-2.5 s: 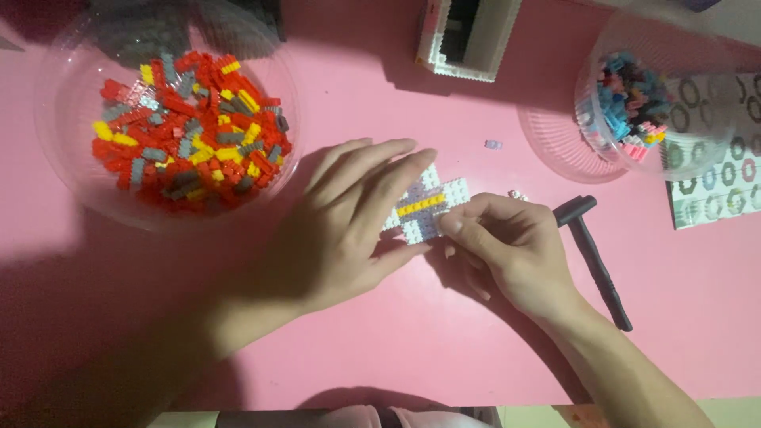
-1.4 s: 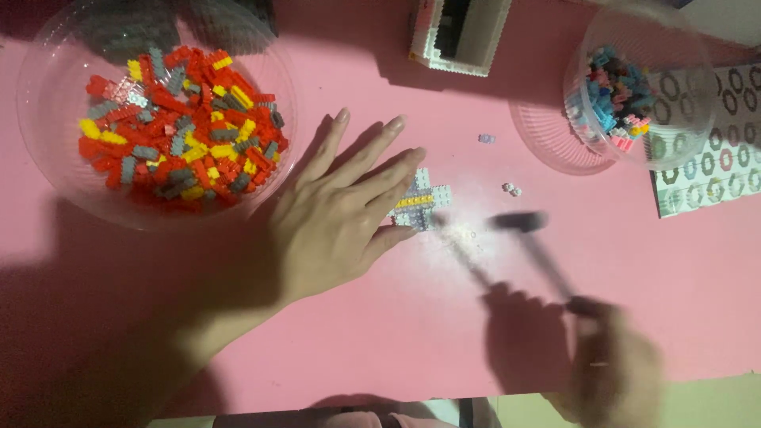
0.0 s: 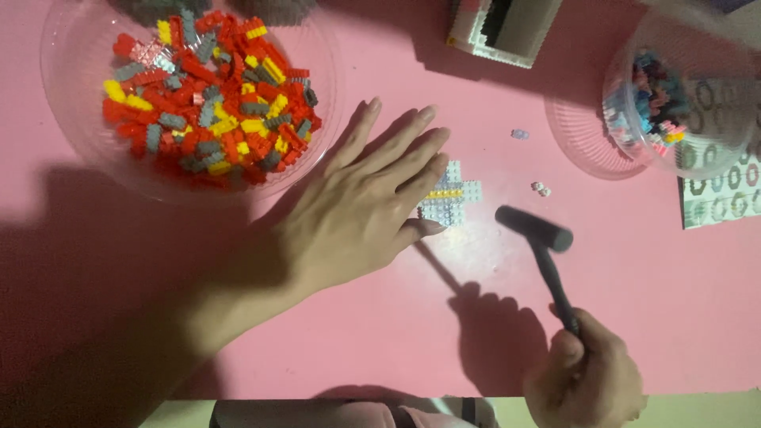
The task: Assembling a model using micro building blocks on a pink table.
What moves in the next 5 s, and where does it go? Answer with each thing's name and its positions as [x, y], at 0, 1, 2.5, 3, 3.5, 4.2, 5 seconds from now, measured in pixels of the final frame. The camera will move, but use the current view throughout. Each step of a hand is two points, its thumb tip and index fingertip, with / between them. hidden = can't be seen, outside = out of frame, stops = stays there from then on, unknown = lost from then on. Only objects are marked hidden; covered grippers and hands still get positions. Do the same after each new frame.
cross-shaped white, grey and yellow block plate: [445, 194] [449, 196] [446, 195] [443, 208] [447, 213] [464, 212] [468, 207]
small black hammer: [553, 279] [523, 269] [490, 241] [524, 234] [617, 278] [639, 275] [692, 271]
left hand: [428, 229]/[449, 155] [446, 229]/[454, 159] [443, 236]/[458, 142] [434, 249]/[466, 143] [445, 257]/[489, 141] [471, 262]/[479, 145] [465, 248]/[491, 140]
right hand: [584, 330]/[566, 305] [555, 329]/[539, 309] [523, 299]/[520, 290] [560, 298]/[543, 280] [639, 306]/[647, 313] [544, 169]/[543, 175] [461, 252]/[477, 171]

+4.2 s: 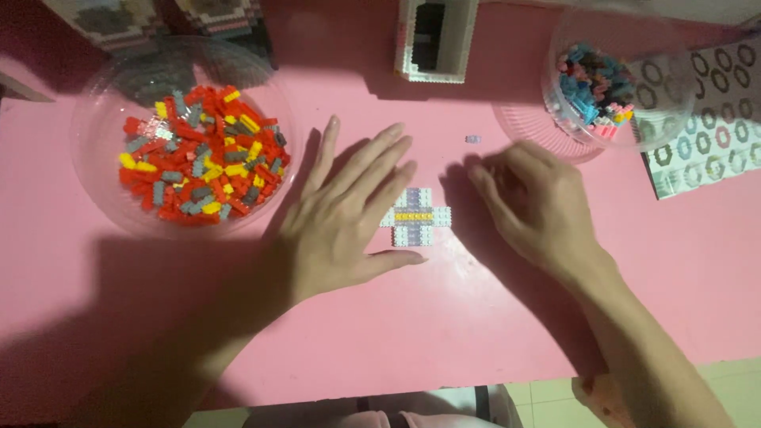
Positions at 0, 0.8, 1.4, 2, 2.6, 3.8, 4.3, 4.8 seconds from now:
cross-shaped white, grey and yellow block plate: [414, 216] [416, 212] [435, 215] [437, 70] [460, 24] [433, 27] [449, 25] [442, 24]
small black hammer: [599, 260] [615, 263] stops
left hand: [428, 259]/[416, 159] [420, 248]/[415, 154] [430, 246]/[425, 196] [413, 82]/[417, 92] outside outside/[404, 2] outside [419, 3]/outside
right hand: [473, 169]/[478, 175] [419, 252]/[420, 181] [429, 256]/[432, 177] [470, 67]/[477, 49] [453, 77]/[481, 61] [462, 30]/[467, 38] [489, 29]/[476, 36] [479, 39]/[470, 51]

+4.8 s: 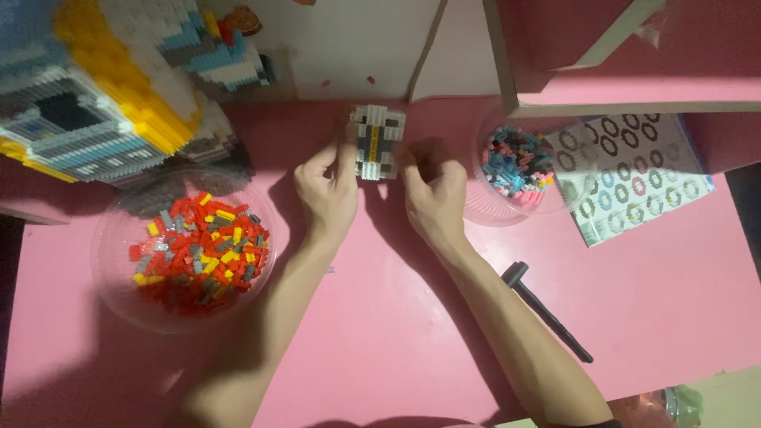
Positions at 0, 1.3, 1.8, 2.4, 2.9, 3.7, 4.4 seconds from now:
cross-shaped white, grey and yellow block plate: [375, 143] [377, 135] [378, 138] [387, 147] [395, 138] [374, 213] [408, 326]
white hollow block box: [376, 137] [380, 129] [382, 127] [394, 127] [398, 130] [394, 135] [394, 135]
left hand: [352, 136]/[352, 121] [339, 141]/[352, 108] [351, 178]/[332, 122] [361, 139]/[388, 108] [383, 149]/[371, 95] [377, 212]/[369, 198] [399, 335]/[413, 336]
right hand: [405, 152]/[400, 158] [404, 144]/[405, 185] [404, 143]/[401, 185] [424, 158]/[434, 192] [431, 154]/[429, 188] [438, 161]/[432, 165] [443, 200]/[474, 232]

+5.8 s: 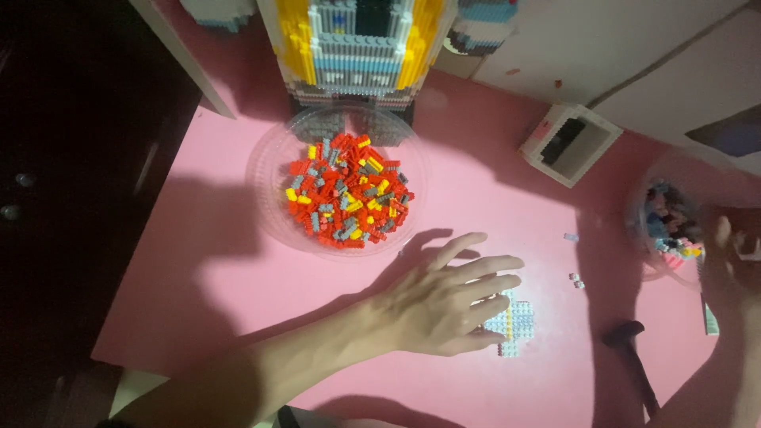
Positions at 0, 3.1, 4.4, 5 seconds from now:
yellow micro brick: hidden hidden [462, 153] [477, 229]
left hand: [507, 337]/[499, 302] [152, 206]/[137, 172] [323, 205]/[327, 204] [380, 180]/[374, 204]

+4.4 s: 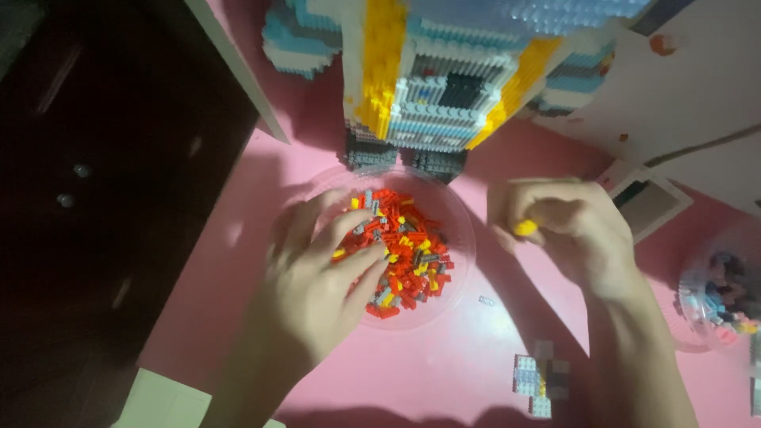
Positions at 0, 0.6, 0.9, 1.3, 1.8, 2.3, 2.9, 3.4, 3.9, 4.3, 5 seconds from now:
yellow micro brick: [526, 227] [513, 285] [527, 292] [534, 316] [395, 376] [397, 369] [443, 350] [487, 332] [532, 318] stops
yellow micro brick: hidden hidden hidden [344, 280] hidden hidden hidden [496, 352] [517, 327] stops
yellow micro brick: hidden hidden hidden hidden [433, 270] [424, 354] [468, 353] [501, 351] [541, 341] stops
left hand: [375, 259]/[378, 257] [430, 233]/[422, 256] [432, 232]/[424, 251] [356, 293]/[357, 269] [390, 347]/[414, 352] [388, 350]/[417, 342] [426, 353]/[401, 394] [536, 319]/[557, 336] [612, 349]/[613, 306] [598, 422]/[602, 371] [400, 295]/[400, 300]
right hand: [532, 218]/[532, 248] [535, 317]/[527, 283] [550, 315]/[543, 289] [553, 336]/[542, 315] [439, 321]/[423, 297] [418, 381]/[404, 353] outside outside outside [586, 392]/[592, 351] [507, 312]/[538, 319]

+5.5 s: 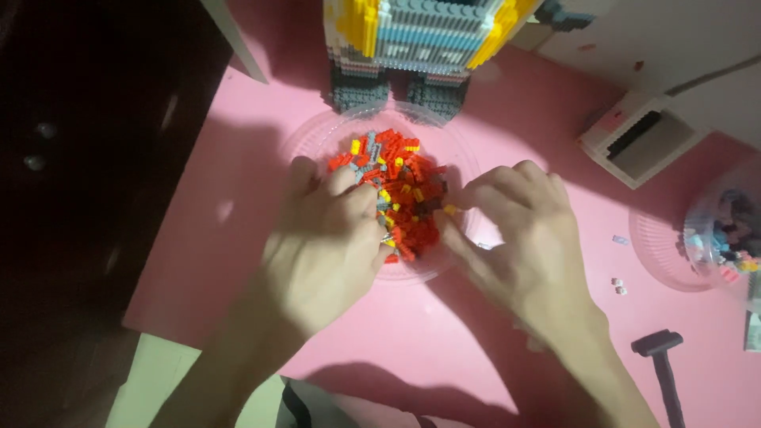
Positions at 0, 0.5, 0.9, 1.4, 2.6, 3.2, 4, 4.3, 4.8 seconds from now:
small bunch of yellow micro bricks: [449, 210] [549, 244] hidden hidden hidden [557, 205] [669, 329] [604, 333] [634, 293]
left hand: [384, 240]/[365, 247] [382, 227]/[373, 235] [363, 217]/[339, 217] [394, 297]/[345, 198] [346, 257]/[330, 198] [384, 203]/[371, 220] [417, 192]/[405, 213] [625, 344]/[627, 349] [569, 331]/[573, 279]
right hand: [443, 216]/[451, 208] [548, 262]/[524, 257] [482, 220]/[468, 244] [379, 259]/[400, 195] [364, 224]/[372, 218] [598, 184]/[574, 185] [734, 305]/[723, 298] [669, 297]/[641, 292] [686, 260]/[641, 279]

